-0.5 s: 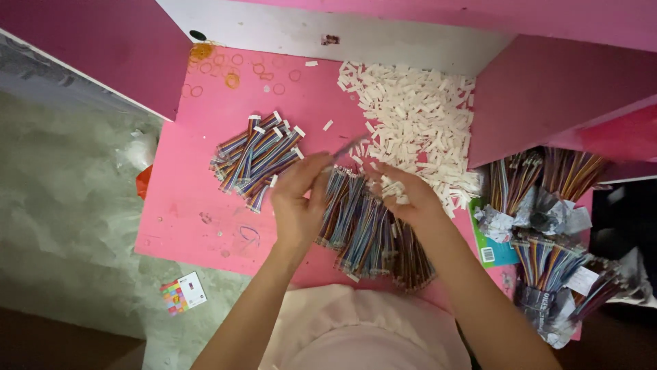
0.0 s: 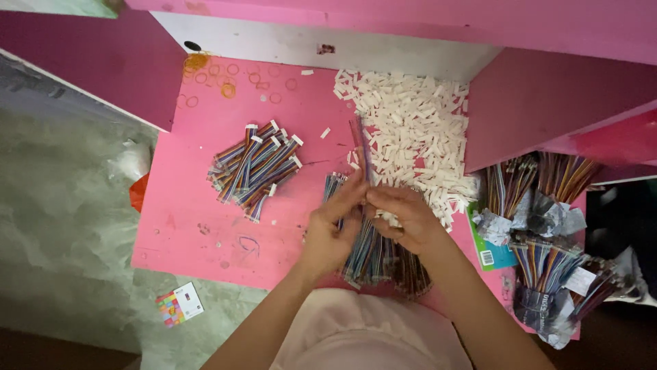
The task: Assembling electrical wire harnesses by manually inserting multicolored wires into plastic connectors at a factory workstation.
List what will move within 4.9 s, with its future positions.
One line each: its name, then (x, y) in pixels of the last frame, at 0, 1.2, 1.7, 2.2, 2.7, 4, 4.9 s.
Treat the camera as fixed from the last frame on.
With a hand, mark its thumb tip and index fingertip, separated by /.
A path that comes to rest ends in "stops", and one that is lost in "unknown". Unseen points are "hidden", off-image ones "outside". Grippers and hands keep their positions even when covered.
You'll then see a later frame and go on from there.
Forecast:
multicolored ribbon wire: (362, 162) (347, 242) (346, 248) (338, 252) (346, 240) (337, 249) (323, 254)
white plastic connector: hidden hidden hidden hidden hidden (370, 219) (378, 235)
handful of white connectors: (388, 217) (410, 226) (410, 228) (401, 237) (397, 234) (406, 245) (423, 245)
left hand: (354, 212)/(366, 187) (372, 219)/(376, 228) (369, 219)/(377, 223) (368, 223)/(374, 229) (361, 211)/(369, 218) (359, 227)/(368, 230) (363, 243)/(362, 253)
right hand: (375, 191)/(368, 203) (382, 193)/(366, 204) (388, 192)/(375, 208) (372, 203)/(358, 209) (374, 197)/(361, 207) (384, 224)/(372, 213) (391, 231)/(381, 225)

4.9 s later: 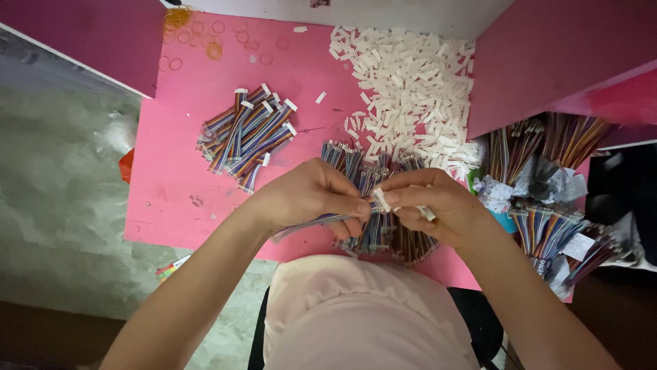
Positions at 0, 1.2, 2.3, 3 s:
multicolored ribbon wire: (323, 219) (324, 220) (256, 122) (253, 135)
white plastic connector: (381, 199) (370, 197) (272, 100) (268, 105)
handful of white connectors: (425, 212) (410, 198) (409, 189) (383, 221)
left hand: (364, 209)/(363, 219) (358, 207)/(356, 223) (287, 130)/(279, 112) (347, 206)/(348, 193)
right hand: (392, 198)/(381, 193) (379, 202)/(373, 195) (395, 162)/(387, 168) (364, 203)/(366, 214)

